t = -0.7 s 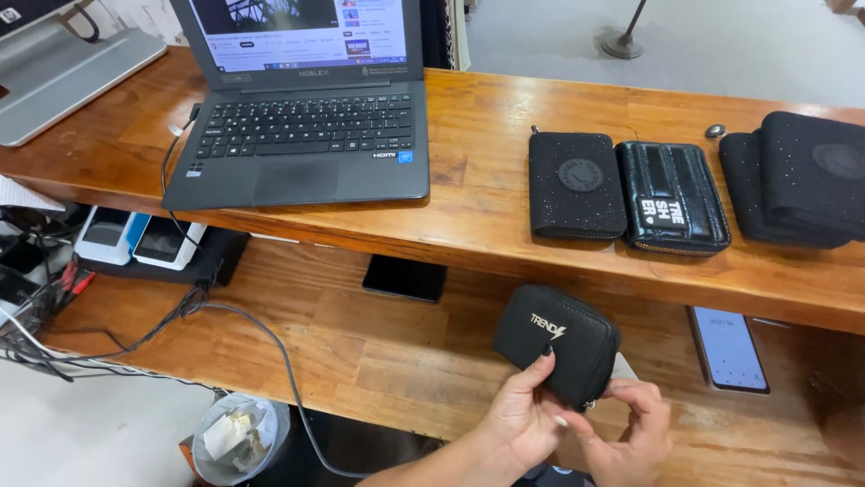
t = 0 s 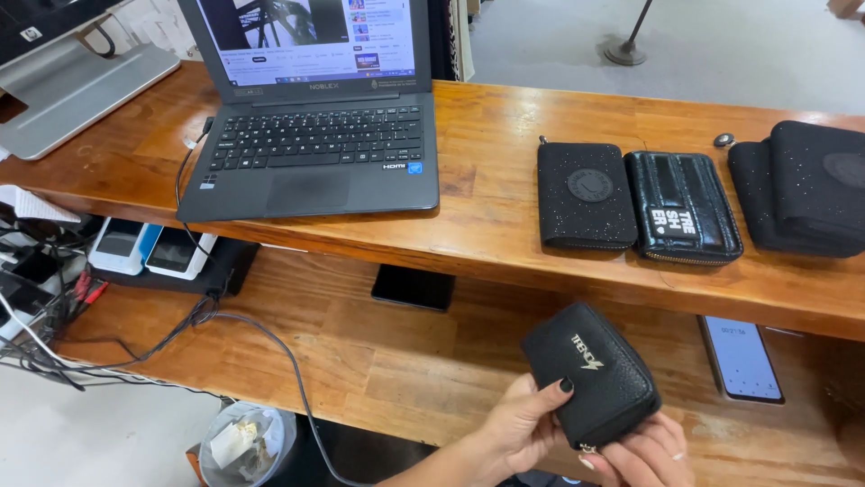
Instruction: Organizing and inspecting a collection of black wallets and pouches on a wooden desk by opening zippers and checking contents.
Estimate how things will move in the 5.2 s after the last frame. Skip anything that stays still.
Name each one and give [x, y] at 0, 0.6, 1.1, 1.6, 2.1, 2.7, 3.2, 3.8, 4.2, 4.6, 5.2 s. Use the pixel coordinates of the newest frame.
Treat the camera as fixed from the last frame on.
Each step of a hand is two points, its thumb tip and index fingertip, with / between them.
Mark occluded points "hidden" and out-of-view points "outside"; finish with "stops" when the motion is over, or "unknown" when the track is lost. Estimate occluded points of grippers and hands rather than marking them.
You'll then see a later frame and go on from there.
black leather wallet with gold Trendy logo: [591, 375] [590, 393] [607, 424] [611, 430] [485, 177] [510, 183] [498, 190] stops
black speckled wallet with round emblem: [585, 193] [585, 193] [585, 193] [585, 193] [580, 211] [607, 233] [567, 380] [531, 439] [533, 386] [541, 371] [563, 408]
left hand: [569, 383]/[576, 371] [569, 404]/[581, 397] [578, 458]/[595, 425] [571, 457]/[598, 387] [473, 181]/[427, 132] [490, 173]/[473, 150] [552, 393]/[553, 343] [528, 415]/[545, 399] [512, 363]/[513, 359] [513, 359]/[513, 361] [552, 415]/[515, 343]
right hand: [583, 447]/[603, 448] [594, 468]/[603, 470] [692, 423]/[697, 420] [587, 340]/[568, 323] [527, 296]/[549, 233] [617, 294]/[632, 265] [548, 471]/[548, 434] [571, 380]/[563, 383] [576, 401]/[579, 393] [524, 463]/[541, 449] outside/[550, 436]

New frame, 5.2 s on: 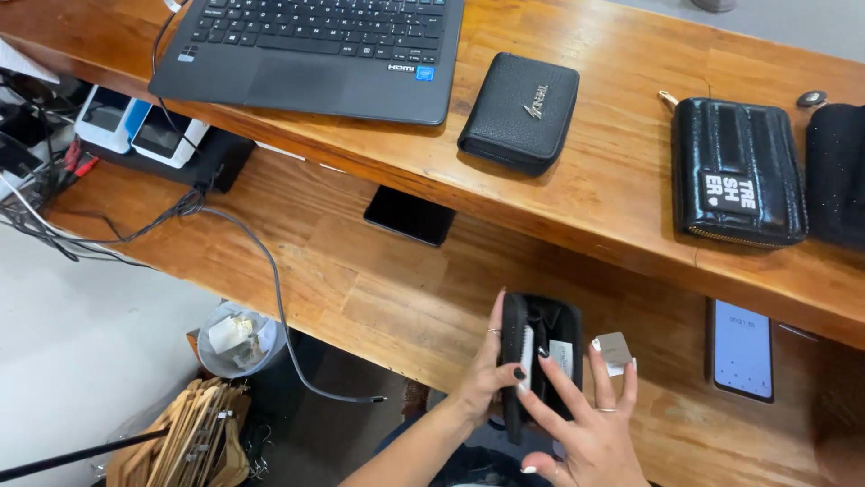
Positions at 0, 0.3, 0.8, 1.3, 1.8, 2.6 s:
black speckled wallet with round emblem: [541, 363] [549, 362] [552, 357] [556, 361] [531, 351] [559, 351]
white foam padding square: [527, 357] [527, 358] [539, 348] [548, 353] [642, 383] [668, 420]
left hand: [525, 368]/[506, 290] [524, 367]/[505, 300] [535, 367]/[502, 294] [545, 363]/[512, 292] [525, 340]/[496, 291] [558, 355]/[502, 290]
right hand: [525, 465]/[519, 387] [568, 424]/[560, 363] [570, 373]/[578, 320] [550, 392]/[557, 335] [647, 427]/[715, 347] [567, 398]/[627, 336]

